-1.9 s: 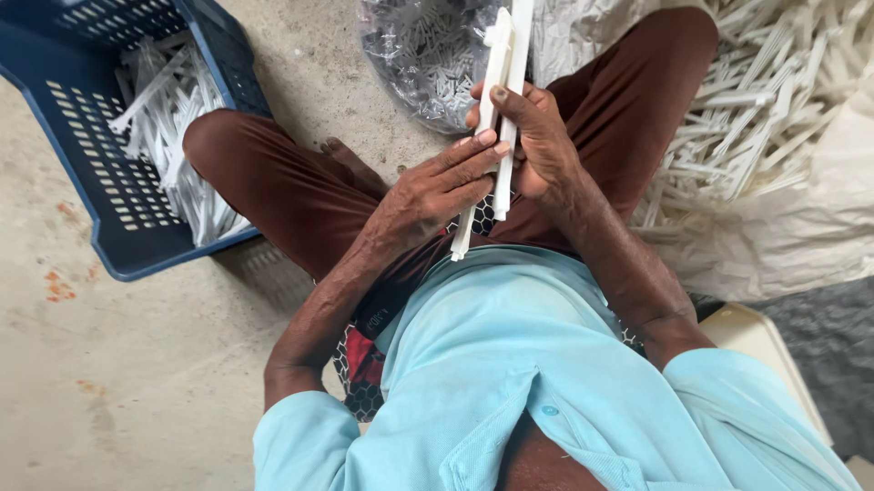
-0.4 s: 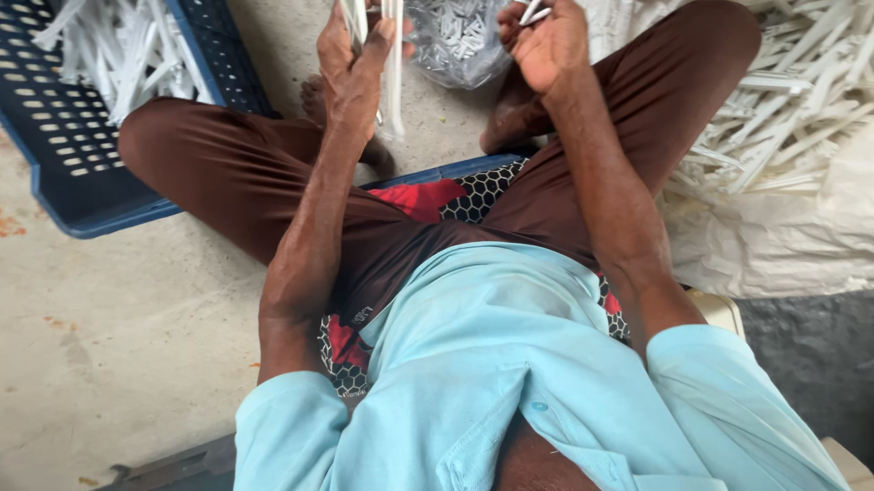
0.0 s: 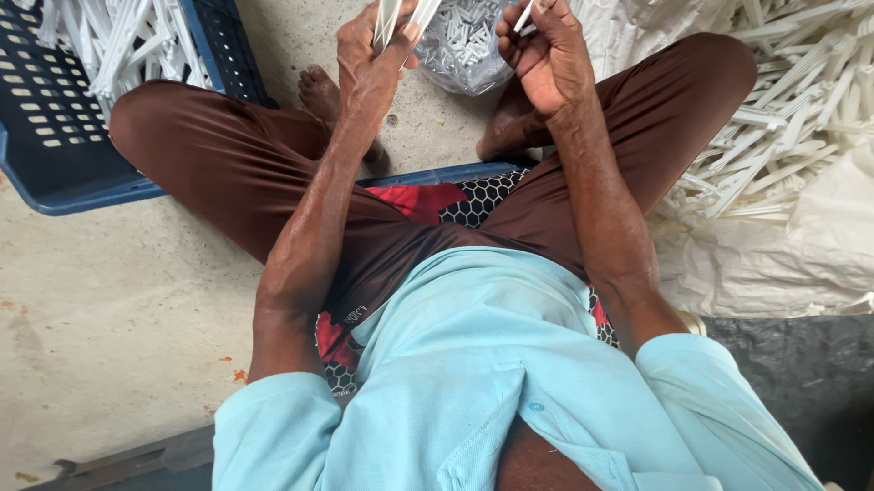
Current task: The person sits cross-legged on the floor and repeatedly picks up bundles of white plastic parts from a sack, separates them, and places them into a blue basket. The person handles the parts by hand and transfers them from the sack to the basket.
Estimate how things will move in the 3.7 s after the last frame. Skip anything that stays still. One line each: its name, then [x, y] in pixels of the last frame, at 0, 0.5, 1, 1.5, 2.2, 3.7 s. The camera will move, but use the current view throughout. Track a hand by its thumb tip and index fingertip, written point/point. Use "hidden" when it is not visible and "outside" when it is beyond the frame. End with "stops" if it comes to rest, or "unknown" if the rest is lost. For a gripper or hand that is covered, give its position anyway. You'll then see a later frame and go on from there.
bundle of white plastic strips: [399, 19] [411, 38] [427, 47] [429, 53] stops
small white plastic pins: [526, 15] [531, 15] [553, 38] hidden hidden hidden
left hand: [411, 30]/[414, 4] [426, 47]/[424, 35] [434, 59]/[427, 49] [438, 64]/[429, 49] [442, 65]/[434, 48] [443, 60]/[429, 55]
right hand: [539, 6]/[532, 9] [545, 14]/[550, 12] [519, 32]/[530, 21] [520, 39]/[522, 21] [524, 23]/[523, 52] [529, 27]/[521, 49]

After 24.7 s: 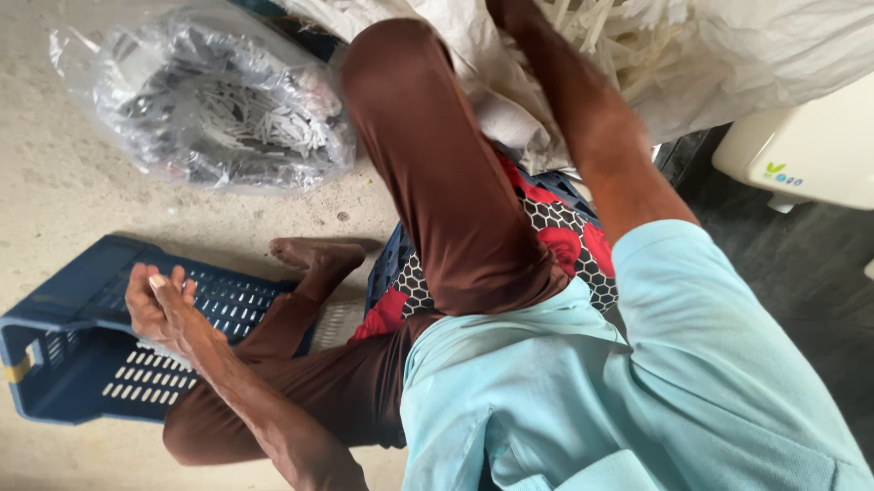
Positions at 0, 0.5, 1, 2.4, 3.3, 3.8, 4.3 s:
bundle of white plastic strips: hidden hidden hidden [210, 338] [220, 328] [236, 373] [222, 306]
few white plastic strips: hidden hidden hidden hidden [259, 260] [314, 263] [294, 270]
left hand: [152, 280]/[141, 270] [142, 281]/[130, 264] [213, 284]/[217, 269] [218, 363]/[185, 315] [241, 307]/[222, 287] [250, 357]/[235, 354] [224, 306]/[234, 287]

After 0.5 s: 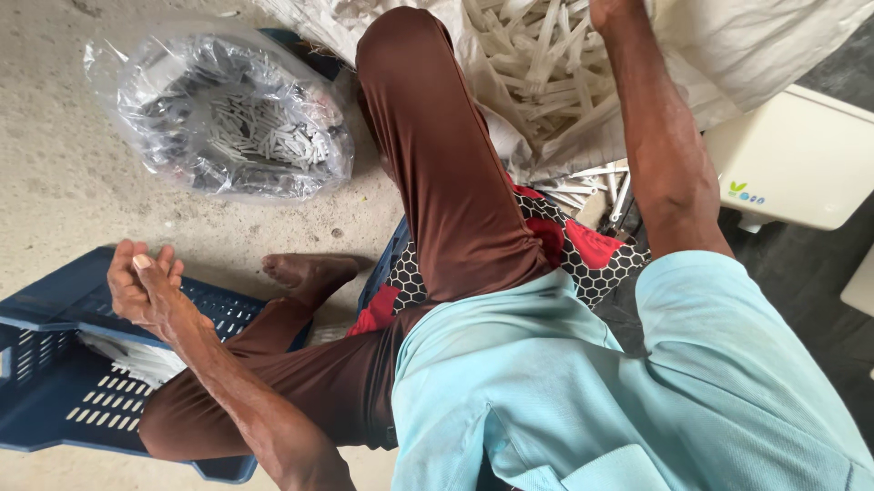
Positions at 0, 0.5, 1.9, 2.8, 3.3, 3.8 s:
bundle of white plastic strips: hidden hidden [204, 304] [213, 304] [226, 342] [217, 282]
few white plastic strips: hidden hidden hidden [261, 222] [313, 233] [294, 235]
left hand: [139, 259]/[128, 245] [213, 246]/[218, 237] [210, 323]/[182, 273] [237, 278]/[220, 258] [243, 323]/[228, 317] [220, 277]/[231, 264]

